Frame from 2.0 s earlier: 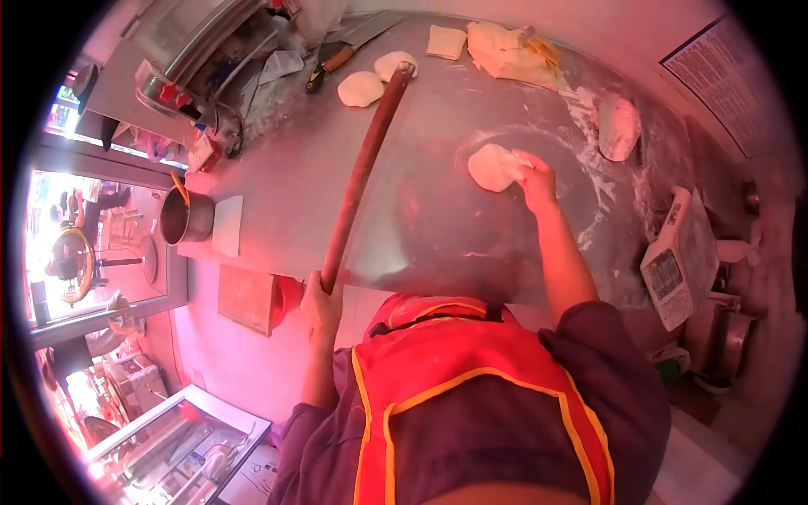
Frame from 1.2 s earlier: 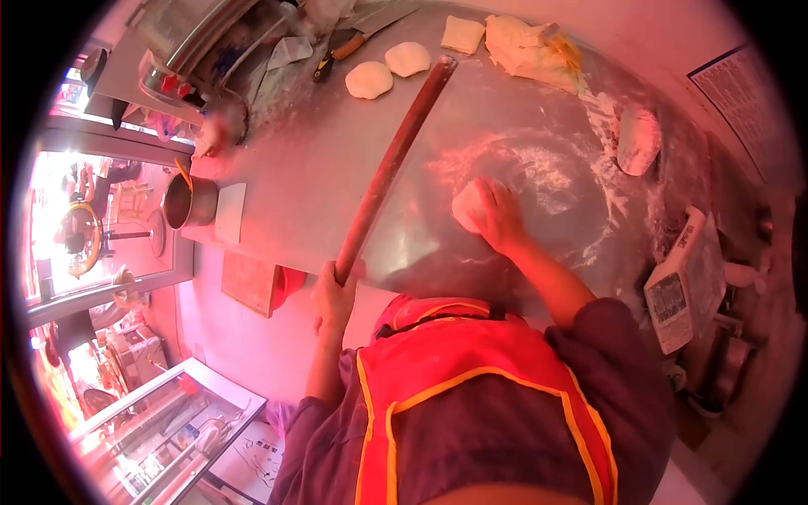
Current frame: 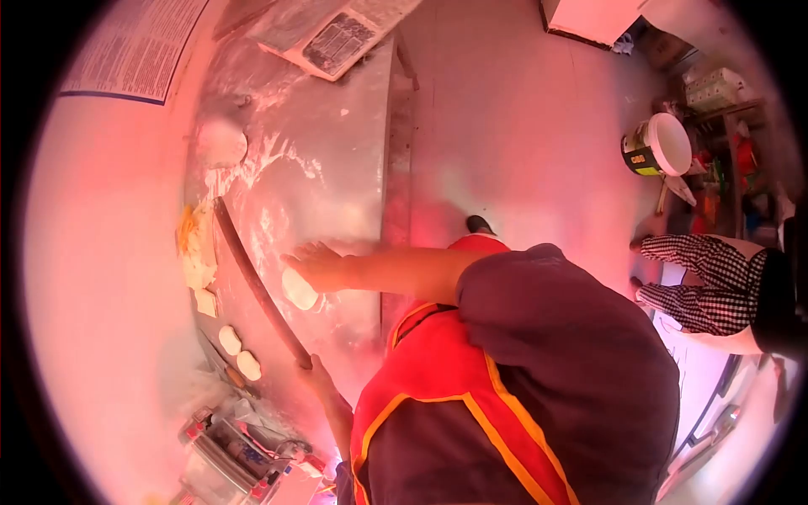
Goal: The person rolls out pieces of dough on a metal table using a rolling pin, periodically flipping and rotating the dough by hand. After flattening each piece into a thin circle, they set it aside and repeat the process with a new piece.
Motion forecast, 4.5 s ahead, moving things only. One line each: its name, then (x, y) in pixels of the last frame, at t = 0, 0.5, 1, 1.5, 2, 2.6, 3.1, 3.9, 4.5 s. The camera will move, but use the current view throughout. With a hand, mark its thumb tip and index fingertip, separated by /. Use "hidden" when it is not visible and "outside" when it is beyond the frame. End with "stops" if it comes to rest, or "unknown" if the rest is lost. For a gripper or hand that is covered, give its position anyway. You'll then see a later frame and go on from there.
long wooden rolling pin: (255, 285) (334, 288) (295, 307) (258, 305) (279, 312) (304, 329) (307, 325) (279, 306) (278, 307)
round piece of dough: (299, 289) (299, 286) (299, 286) (275, 285) (282, 284) (289, 279) (311, 282) (290, 290) (287, 291)
left hand: (313, 357)/(310, 358) (377, 359)/(369, 361) (327, 349)/(315, 354) (255, 336)/(242, 343) (295, 330)/(277, 340) (321, 333)/(312, 333) (333, 340)/(325, 338) (299, 334)/(282, 349) (290, 333)/(274, 343)
right hand: (311, 280)/(283, 257) (347, 250)/(318, 238) (296, 238)/(279, 241) (233, 251)/(217, 246) (278, 244)/(258, 237) (281, 292)/(273, 291) (294, 265)/(288, 256) (270, 246)/(250, 244) (263, 245)/(244, 243)

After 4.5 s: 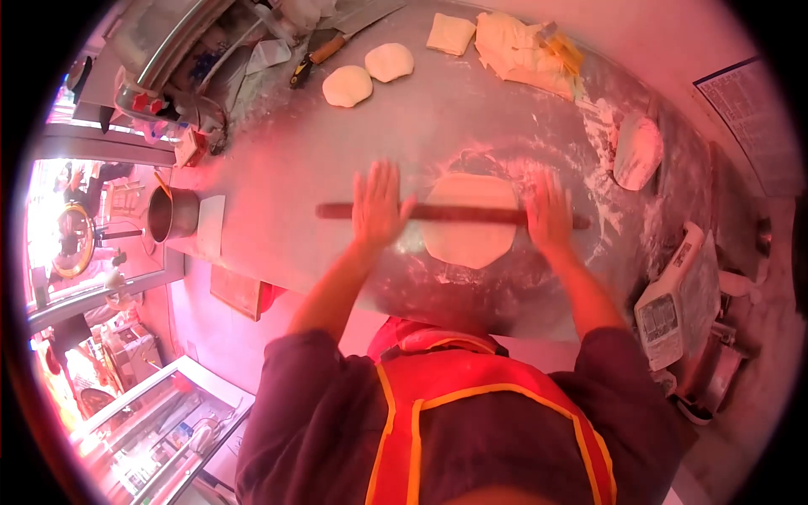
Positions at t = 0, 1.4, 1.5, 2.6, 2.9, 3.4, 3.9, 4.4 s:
long wooden rolling pin: (457, 213) (452, 172) (454, 165) (505, 175) (545, 154) (543, 155) (556, 160) (451, 265)
round piece of dough: (470, 220) (468, 206) (468, 203) (458, 233) (459, 231) (448, 230) stops
left hand: (408, 200)/(394, 169) (422, 128)/(408, 97) (424, 114)/(409, 83) (421, 230)/(398, 217) (442, 238)/(432, 226) (409, 226)/(400, 217) (430, 246)/(414, 213) (392, 247)/(375, 219)
right hand: (531, 199)/(541, 172) (539, 150)/(552, 128) (538, 143)/(551, 120) (565, 241)/(574, 225) (558, 204)/(566, 184) (476, 191)/(481, 180) (564, 192)/(576, 178) (502, 292)/(506, 269)

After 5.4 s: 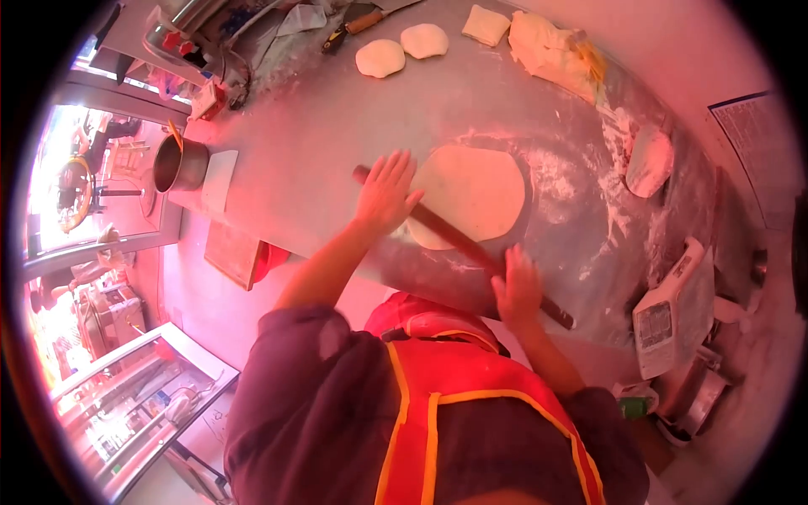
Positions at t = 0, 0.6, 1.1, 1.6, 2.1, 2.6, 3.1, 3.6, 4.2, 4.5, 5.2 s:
long wooden rolling pin: (463, 242) (423, 241) (402, 219) (420, 235) (433, 278) (366, 133) (358, 130) (358, 130) (365, 125) (382, 186) (368, 225)
round piece of dough: (466, 197) (462, 195) (448, 183) (457, 188) (459, 192) (477, 186) (405, 207) (413, 181) (411, 182) (408, 185) (378, 180)
left hand: (419, 189)/(412, 165) (346, 312)/(337, 305) (332, 295)/(321, 293) (352, 310)/(338, 309) (384, 326)/(376, 315) (342, 182)/(325, 170) (392, 206)/(423, 199) (424, 203)/(405, 174) (317, 186)/(305, 173) (334, 259)/(325, 252) (334, 317)/(325, 317)
right hand: (499, 279)/(513, 254) (450, 218)/(455, 186) (433, 182)/(429, 151) (445, 189)/(440, 161) (516, 238)/(522, 209) (500, 157)/(507, 150) (402, 241)/(400, 234) (457, 225)/(456, 222) (414, 188)/(418, 150) (429, 191)/(437, 153) (373, 178)/(356, 153)

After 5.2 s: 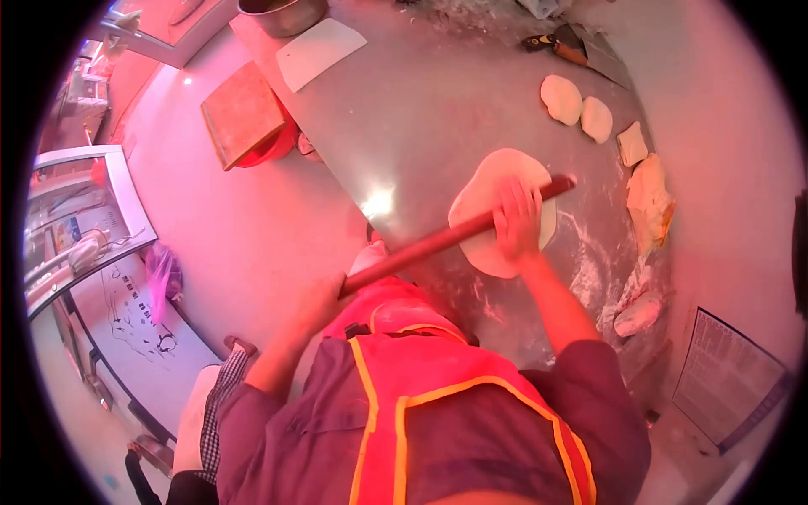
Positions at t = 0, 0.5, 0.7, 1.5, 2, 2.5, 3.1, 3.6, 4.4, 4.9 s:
long wooden rolling pin: (454, 235) (452, 228) (460, 240) (481, 253) (528, 253) (484, 242) (561, 293) (590, 307) stops
round piece of dough: (502, 212) (503, 206) (508, 215) (527, 233) (517, 219) (518, 223) (502, 214) (502, 211) (442, 75) (433, 78)
left hand: (354, 293)/(340, 284) (347, 282)/(332, 276) (353, 299)/(340, 290) (476, 242)/(490, 214) (583, 253)/(595, 225) (514, 231)/(536, 201) (478, 183)/(469, 164) (495, 203)/(486, 194) (389, 216)/(391, 205) (418, 197)/(423, 184)
right hand: (492, 200)/(500, 169) (494, 199)/(499, 169) (508, 204)/(516, 173) (507, 340)/(523, 330) (504, 354)/(522, 346) (471, 351)/(492, 336) (518, 358)/(532, 356) (559, 314)/(571, 303) (445, 90)/(457, 69) (562, 101)/(567, 109)

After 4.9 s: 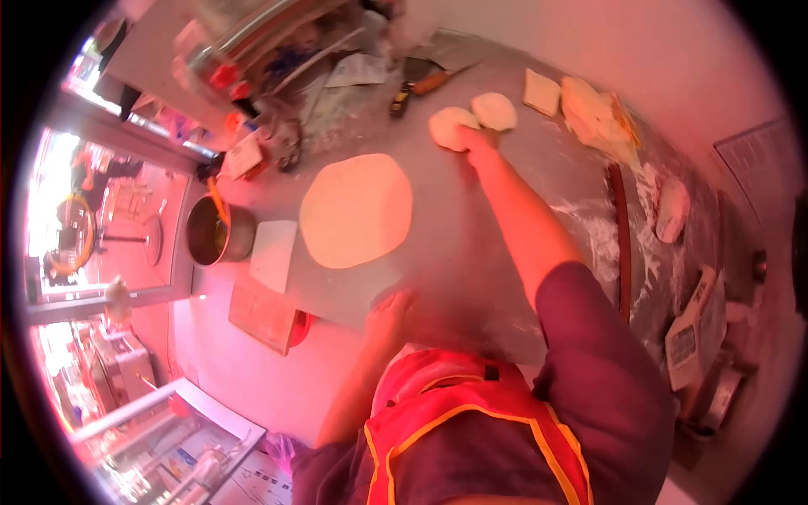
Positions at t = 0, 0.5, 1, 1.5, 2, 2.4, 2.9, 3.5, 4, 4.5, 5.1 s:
long wooden rolling pin: (624, 246) (624, 246) (619, 255) (641, 265) (647, 268) stops
round piece of dough: (453, 128) (566, 197) (594, 217) (587, 276) (583, 271) (577, 272) (597, 297) (582, 273) (584, 269) (580, 271) (576, 271)
left hand: (415, 304)/(413, 291) (501, 270)/(499, 261) (599, 231)/(605, 201) (595, 287)/(600, 262) (589, 277)/(595, 248) (566, 263)/(558, 238) (588, 298)/(580, 286) (582, 278)/(589, 254) (584, 277)/(588, 251) (581, 275)/(581, 249) (528, 304)/(516, 280)
right hand: (458, 126)/(469, 124) (575, 201)/(575, 190) (618, 291)/(632, 278) (641, 297)/(652, 285) (583, 271)/(595, 245) (598, 285)/(602, 273) (605, 304)/(612, 289) (656, 243)/(662, 233) (663, 199)/(665, 194) (655, 249)/(653, 241) (582, 265)/(588, 244)

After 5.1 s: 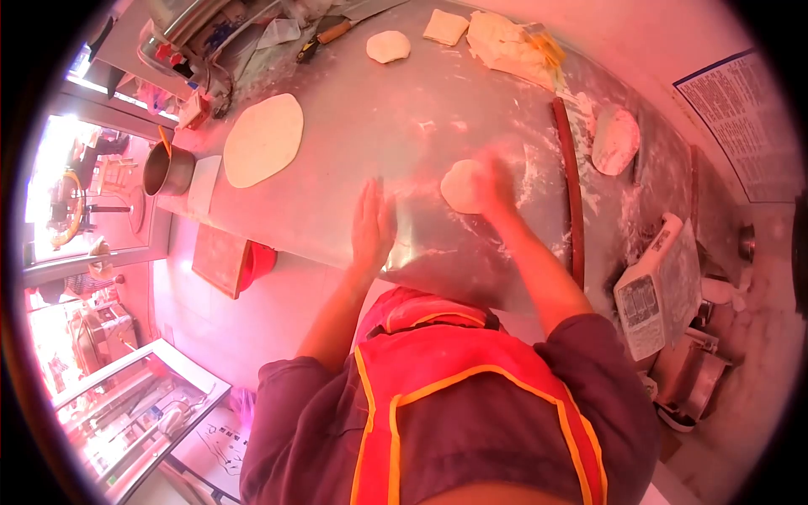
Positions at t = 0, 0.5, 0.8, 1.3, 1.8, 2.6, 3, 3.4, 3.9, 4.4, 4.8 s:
long wooden rolling pin: (574, 196) (573, 194) (559, 194) (480, 233) (504, 137) (467, 215) (459, 212) (473, 150) (463, 210) (459, 209) (446, 240)
round piece of dough: (468, 186) (470, 186) (485, 220) (485, 219) (502, 150) (444, 202) (460, 201) (466, 174) (462, 194) (463, 186) (425, 207)
left hand: (388, 206)/(376, 182) (464, 191)/(451, 164) (501, 226)/(502, 198) (400, 210)/(398, 186) (454, 85)/(449, 66) (398, 221)/(404, 206) (397, 214)/(393, 188) (427, 104)/(416, 78) (400, 215)/(388, 179) (389, 211)/(395, 192) (386, 253)/(391, 242)
right hand: (475, 179)/(481, 156) (569, 222)/(583, 214) (560, 229)/(572, 220) (533, 252)/(553, 233) (567, 142)/(582, 129) (428, 178)/(424, 171) (516, 219)/(523, 201) (529, 129)/(542, 110) (513, 233)/(527, 207) (497, 198)/(507, 173) (411, 184)/(402, 174)

